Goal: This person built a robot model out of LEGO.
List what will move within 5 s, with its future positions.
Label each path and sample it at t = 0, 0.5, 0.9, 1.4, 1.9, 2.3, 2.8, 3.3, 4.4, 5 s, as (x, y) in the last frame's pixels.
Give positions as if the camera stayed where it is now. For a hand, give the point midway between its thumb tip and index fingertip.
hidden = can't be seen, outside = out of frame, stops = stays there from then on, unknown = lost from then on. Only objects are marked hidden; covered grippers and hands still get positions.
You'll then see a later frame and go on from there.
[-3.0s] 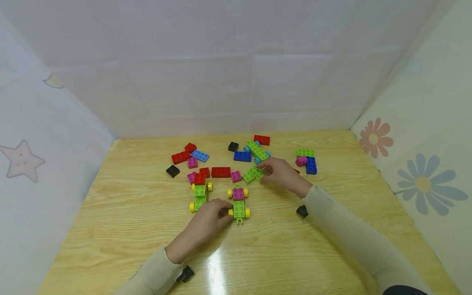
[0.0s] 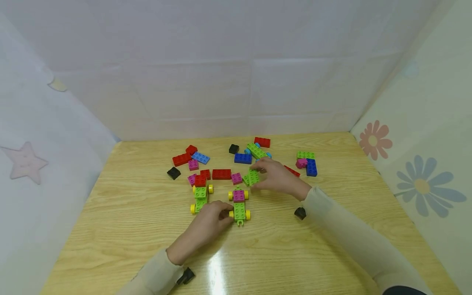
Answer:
lime green rectangular brick: (254, 177) (250, 179) (245, 185) (241, 190) stops
right hand: (244, 178) (240, 182) (235, 187) (230, 191) stops

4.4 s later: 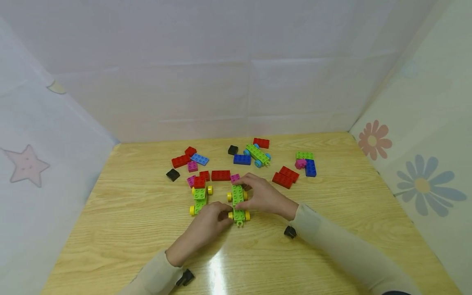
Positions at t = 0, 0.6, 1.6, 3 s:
right hand: (227, 196) (227, 195) (229, 182) (205, 163)

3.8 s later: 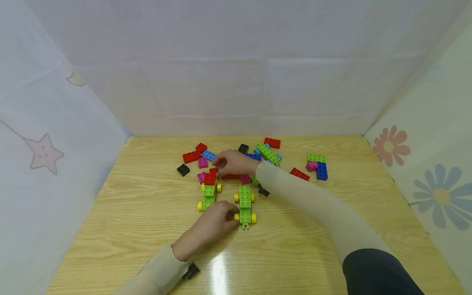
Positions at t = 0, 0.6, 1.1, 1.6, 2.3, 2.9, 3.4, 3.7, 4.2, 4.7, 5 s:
small red square brick: (214, 172) (214, 172) (217, 167) (224, 166) (247, 171) (253, 180) (253, 183) stops
left hand: (232, 218) (232, 218) (232, 218) (233, 218) (239, 214) (240, 196) unknown
right hand: (207, 171) (207, 173) (209, 167) (216, 166) (240, 170) (247, 179) (247, 184) stops

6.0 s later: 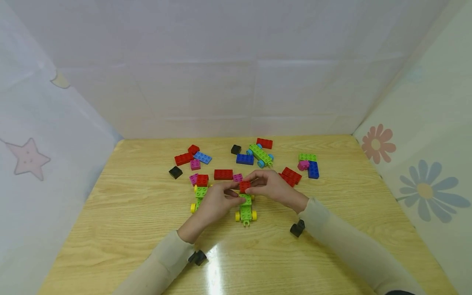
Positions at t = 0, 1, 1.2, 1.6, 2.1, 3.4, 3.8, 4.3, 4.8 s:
lime green rectangular brick: (246, 197) (244, 197) (244, 197) (244, 197) (243, 197) (237, 191) stops
small red square brick: (245, 187) (243, 186) (243, 186) (243, 186) (243, 186) (236, 181) stops
green car base with yellow wheels: (246, 210) (244, 209) (244, 209) (244, 209) (243, 209) (238, 204) stops
left hand: (237, 191) (235, 190) (236, 189) (236, 190) (235, 189) (228, 185) (228, 185) (228, 186) (227, 190)

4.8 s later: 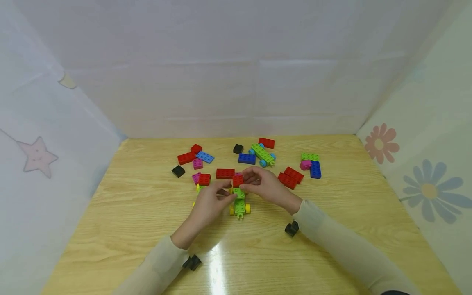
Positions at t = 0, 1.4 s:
left hand: (228, 189) (231, 203)
right hand: (234, 181) (206, 155)

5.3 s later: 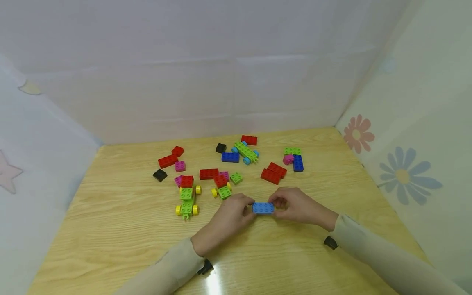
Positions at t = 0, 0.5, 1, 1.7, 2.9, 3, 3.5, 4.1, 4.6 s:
right hand: (265, 210) (261, 210) (259, 209) (263, 200) (276, 171) (275, 171) (275, 171) (277, 169) (280, 173)

